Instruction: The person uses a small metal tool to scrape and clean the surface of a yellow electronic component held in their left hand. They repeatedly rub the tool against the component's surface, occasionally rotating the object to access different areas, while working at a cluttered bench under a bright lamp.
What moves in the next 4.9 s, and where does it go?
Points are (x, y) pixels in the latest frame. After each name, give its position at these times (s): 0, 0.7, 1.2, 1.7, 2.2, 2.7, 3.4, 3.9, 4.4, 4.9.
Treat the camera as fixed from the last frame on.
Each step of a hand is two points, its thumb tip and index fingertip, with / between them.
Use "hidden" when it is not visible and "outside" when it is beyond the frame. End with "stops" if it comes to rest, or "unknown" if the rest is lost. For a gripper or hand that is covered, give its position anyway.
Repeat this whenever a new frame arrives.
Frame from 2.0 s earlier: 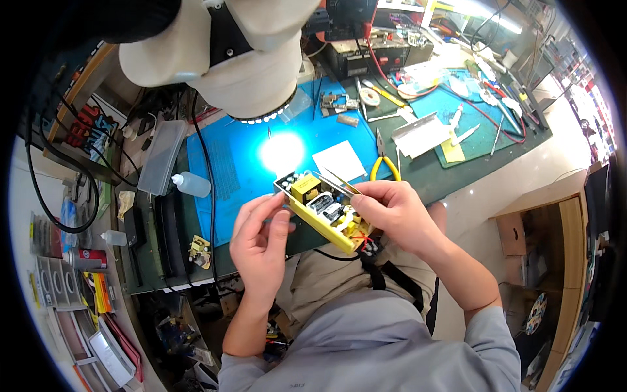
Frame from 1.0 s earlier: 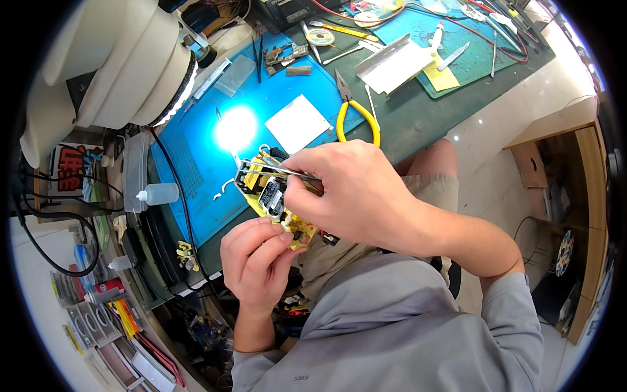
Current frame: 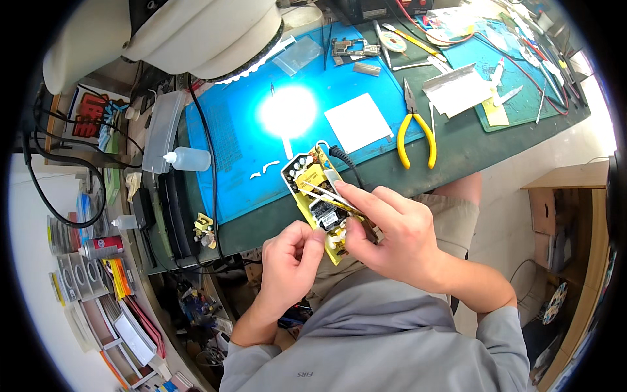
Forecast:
metal tweezers: (341, 202) (343, 202) (359, 191) (340, 168) (364, 182) (387, 230) (381, 232) (381, 228) (379, 234) (383, 230)
left hand: (320, 233)/(316, 247) (329, 233)/(325, 244) (298, 219)/(297, 216) (305, 211)/(276, 159) (320, 235)/(305, 177) (323, 234)/(312, 179) (328, 231)/(316, 179) stops
right hand: (353, 223)/(341, 181) (360, 220)/(344, 182) (370, 206)/(356, 176) (363, 182)/(352, 168) (371, 193)/(366, 178) (402, 237)/(415, 236) (404, 246)/(412, 246) (392, 237)/(402, 231) (391, 242)/(402, 235) (393, 241)/(403, 235)

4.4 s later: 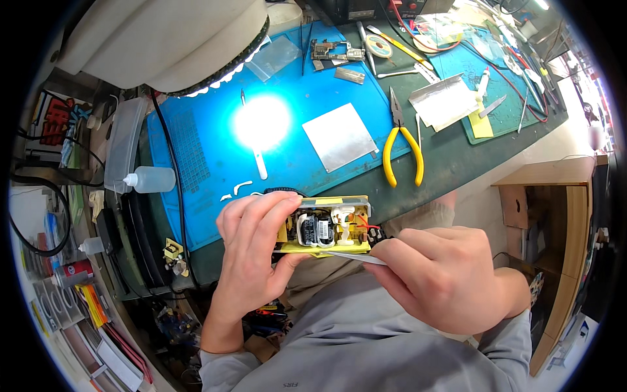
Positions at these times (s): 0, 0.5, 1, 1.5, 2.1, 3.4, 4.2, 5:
metal tweezers: (366, 259) (370, 253) (372, 248) (379, 249) (378, 247) (382, 244) (377, 248) (365, 263)
right hand: (379, 266)/(391, 260) (380, 264)/(392, 258) (374, 260)/(389, 251) (370, 257)/(382, 249) (371, 253)/(380, 246) (377, 246)/(381, 237) (376, 252)/(381, 239) (381, 259)/(385, 253)

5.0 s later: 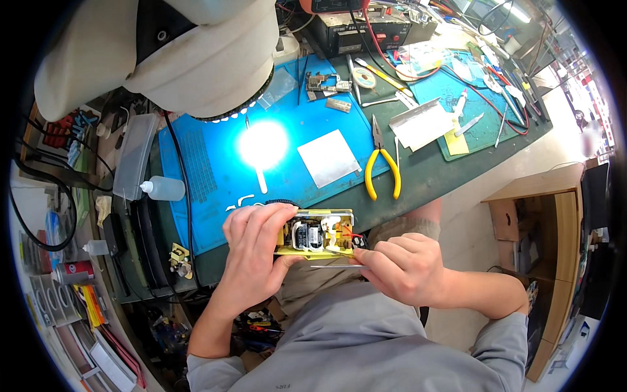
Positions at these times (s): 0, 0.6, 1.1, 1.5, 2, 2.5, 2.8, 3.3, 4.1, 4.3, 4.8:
metal tweezers: (351, 267) (351, 268) (347, 259) (351, 251) stops
left hand: (300, 257)/(291, 210) (298, 257)/(291, 211) (297, 258)/(290, 213) (295, 256)/(289, 211) (299, 258)/(288, 212) (297, 258)/(286, 212) (296, 258)/(286, 212) (295, 258)/(287, 212) (302, 264)/(308, 253) (303, 261)/(309, 254) (275, 251)/(274, 251)
right hand: (365, 264)/(368, 257) (362, 257)/(359, 247) (356, 268)/(362, 256) (356, 252)/(370, 250) (356, 255)/(370, 260) (354, 255)/(368, 257) (355, 256)/(372, 259) (363, 254)/(384, 261) (356, 256)/(372, 260) (352, 256)/(369, 259) (355, 257)/(373, 261)

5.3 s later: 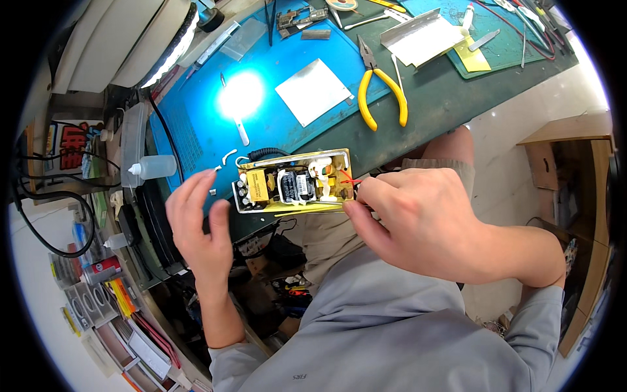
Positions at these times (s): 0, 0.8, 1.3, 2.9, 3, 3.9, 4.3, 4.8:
metal tweezers: (355, 203) (350, 208) (351, 206) (369, 205) (369, 204) (358, 210) (351, 214) (356, 210)
left hand: (231, 199)/(212, 171) (303, 215)/(274, 154) (308, 214)/(275, 155) (311, 219)/(278, 155) (311, 219)/(278, 155) (309, 223)/(281, 162) (304, 223)/(281, 160) (299, 217)/(284, 158)
right hand: (358, 206)/(383, 212) (350, 212)/(377, 214) (353, 210)/(380, 215) (369, 212)/(398, 218) (368, 211)/(398, 217) (353, 212)/(387, 214) stops

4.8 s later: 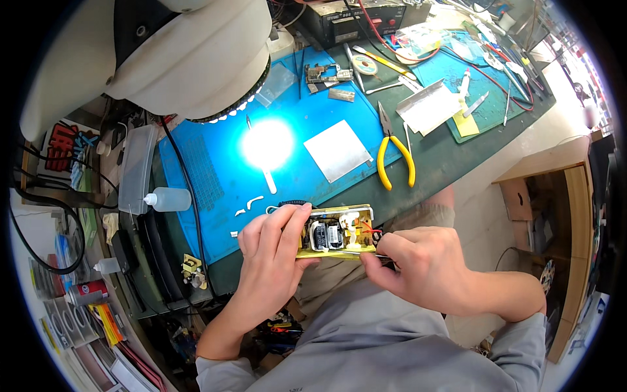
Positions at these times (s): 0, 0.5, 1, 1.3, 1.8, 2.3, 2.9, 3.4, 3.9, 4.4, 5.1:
metal tweezers: (370, 255) (375, 272) (366, 253) (368, 251) (367, 253) (371, 252) (375, 255) (366, 219) (357, 219) (374, 218) (379, 243)
left hand: (311, 260)/(307, 208) (314, 259)/(306, 205) (313, 261)/(305, 212) (312, 261)/(303, 213) (313, 260)/(303, 213) (314, 262)/(308, 211) (313, 262)/(309, 210) (316, 261)/(311, 208) (321, 266)/(301, 211) (322, 262)/(311, 203) (330, 258)/(313, 206)
right hand: (367, 257)/(396, 260) (376, 273)/(406, 273) (367, 256)/(394, 260) (367, 255)/(394, 256) (365, 258)/(397, 260) (368, 258)/(393, 258) (383, 266)/(409, 256) (398, 224)/(387, 211) (374, 224)/(381, 216) (388, 228)/(387, 219) (386, 248)/(390, 241)

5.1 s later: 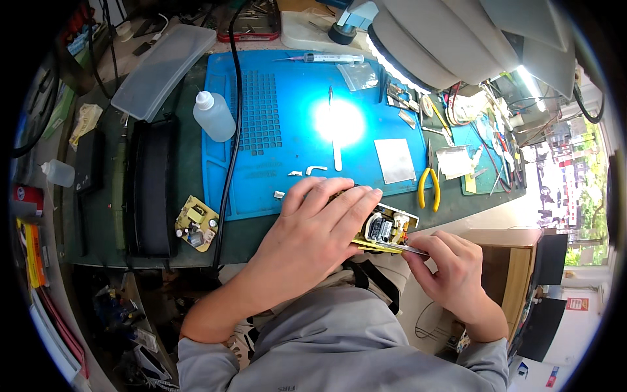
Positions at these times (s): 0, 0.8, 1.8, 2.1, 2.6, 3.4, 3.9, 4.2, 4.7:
yellow-taped power supply board: (370, 223) (367, 227) (362, 224) (361, 225) (356, 225) (354, 217) (364, 209) (340, 213) (358, 219)
metal tweezers: (404, 248) (408, 253) (392, 251) (398, 250) (419, 245) (445, 169) stops
left hand: (354, 252)/(378, 196) (340, 254)/(369, 202) (339, 247)/(367, 201) (342, 250)/(366, 203) (339, 249)/(359, 203) (336, 239)/(354, 186) (344, 213)/(341, 159) (328, 240)/(348, 182) (350, 250)/(367, 193)
right hand: (407, 253)/(416, 247) (406, 262)/(416, 256) (392, 263)/(403, 253) (394, 265)/(405, 256) (423, 267)/(431, 263) (443, 181)/(449, 171) (432, 223)/(444, 207) (491, 175)/(496, 177) (505, 201)/(505, 188)

